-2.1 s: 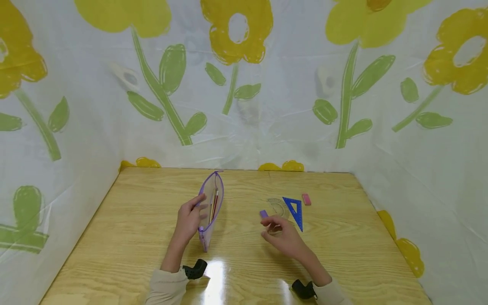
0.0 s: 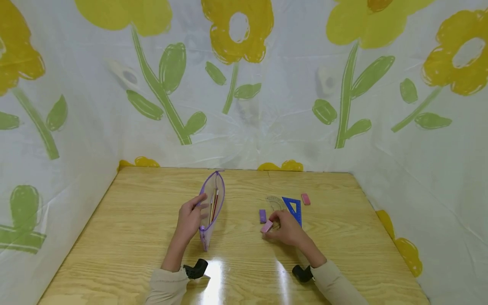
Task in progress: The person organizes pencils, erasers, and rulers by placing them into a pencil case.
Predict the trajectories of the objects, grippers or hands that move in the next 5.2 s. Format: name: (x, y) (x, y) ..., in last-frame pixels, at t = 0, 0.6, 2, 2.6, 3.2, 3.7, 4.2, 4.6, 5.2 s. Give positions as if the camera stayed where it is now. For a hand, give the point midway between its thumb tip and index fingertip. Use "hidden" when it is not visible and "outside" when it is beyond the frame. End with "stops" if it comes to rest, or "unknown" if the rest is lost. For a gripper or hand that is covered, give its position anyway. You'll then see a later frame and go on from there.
light pink eraser: (267, 227) (267, 227) (240, 202) (229, 195) (225, 196) (216, 212) stops
right hand: (265, 231) (265, 231) (238, 204) (226, 198) (223, 197) (226, 196) (238, 204) (249, 213) (258, 218)

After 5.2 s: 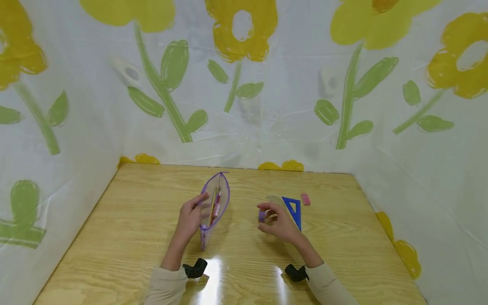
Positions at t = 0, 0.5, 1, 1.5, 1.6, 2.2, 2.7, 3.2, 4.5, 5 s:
purple eraser: (262, 215) (262, 215) (262, 215) (262, 215) (262, 215) (261, 215) (261, 215) (261, 216) (253, 210) (244, 206)
right hand: (257, 218) (263, 217) (263, 217) (264, 216) (263, 216) (262, 218) (262, 218) (262, 219) (252, 214) (242, 209)

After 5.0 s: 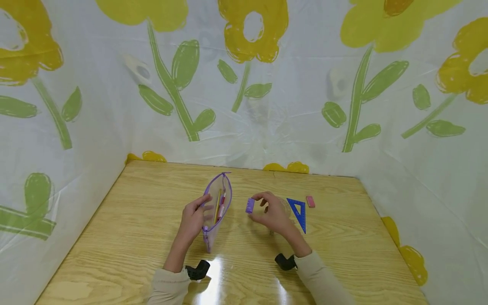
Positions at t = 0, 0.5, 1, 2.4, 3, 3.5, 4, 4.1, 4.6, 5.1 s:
purple eraser: (250, 206) (243, 200) (235, 193) (229, 184) (225, 200) stops
right hand: (248, 209) (240, 202) (233, 196) (226, 187) (230, 185) (238, 190) (251, 203) (253, 204) (267, 214) (281, 209)

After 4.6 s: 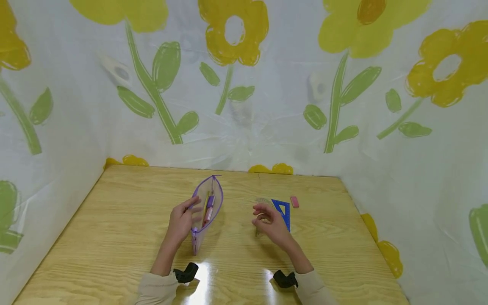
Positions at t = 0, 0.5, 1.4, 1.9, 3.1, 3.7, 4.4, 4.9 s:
clear plastic protractor: (264, 203) (264, 203) (265, 205) (265, 205) (261, 209) (256, 211) (253, 216) (248, 216)
right hand: (252, 215) (266, 210) (264, 205) (263, 206) (258, 205) (254, 206) (248, 208) (243, 208)

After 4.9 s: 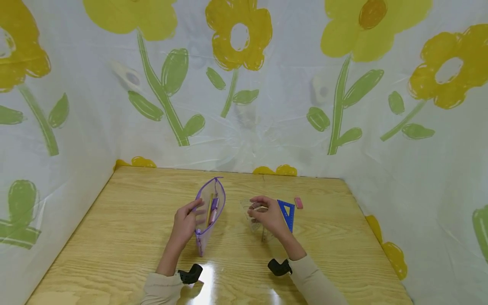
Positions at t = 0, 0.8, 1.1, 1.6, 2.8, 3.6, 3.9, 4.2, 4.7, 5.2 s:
clear plastic protractor: (252, 214) (253, 215) (251, 214) (249, 214) (249, 215) (243, 213) (236, 210) (230, 206) (219, 203) (213, 202)
right hand: (248, 208) (249, 209) (248, 209) (246, 209) (245, 210) (239, 205) (232, 201) (226, 196) (218, 195) (215, 191)

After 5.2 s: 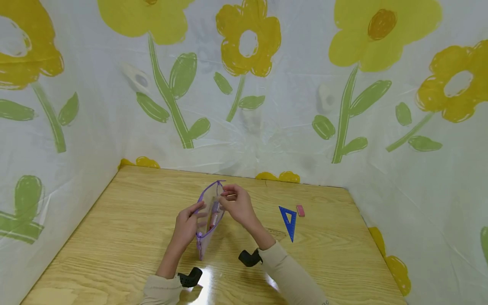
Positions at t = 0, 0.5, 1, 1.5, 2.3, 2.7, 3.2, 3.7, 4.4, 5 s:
clear plastic triangle ruler: (274, 234) (274, 234) (274, 234) (274, 234) (274, 240) (271, 240) (267, 240) (262, 241) (259, 239) (254, 230)
right hand: (218, 195) (219, 193) (231, 202) (255, 223) (266, 237) (266, 240) (265, 240) (262, 238) (257, 226) (254, 221)

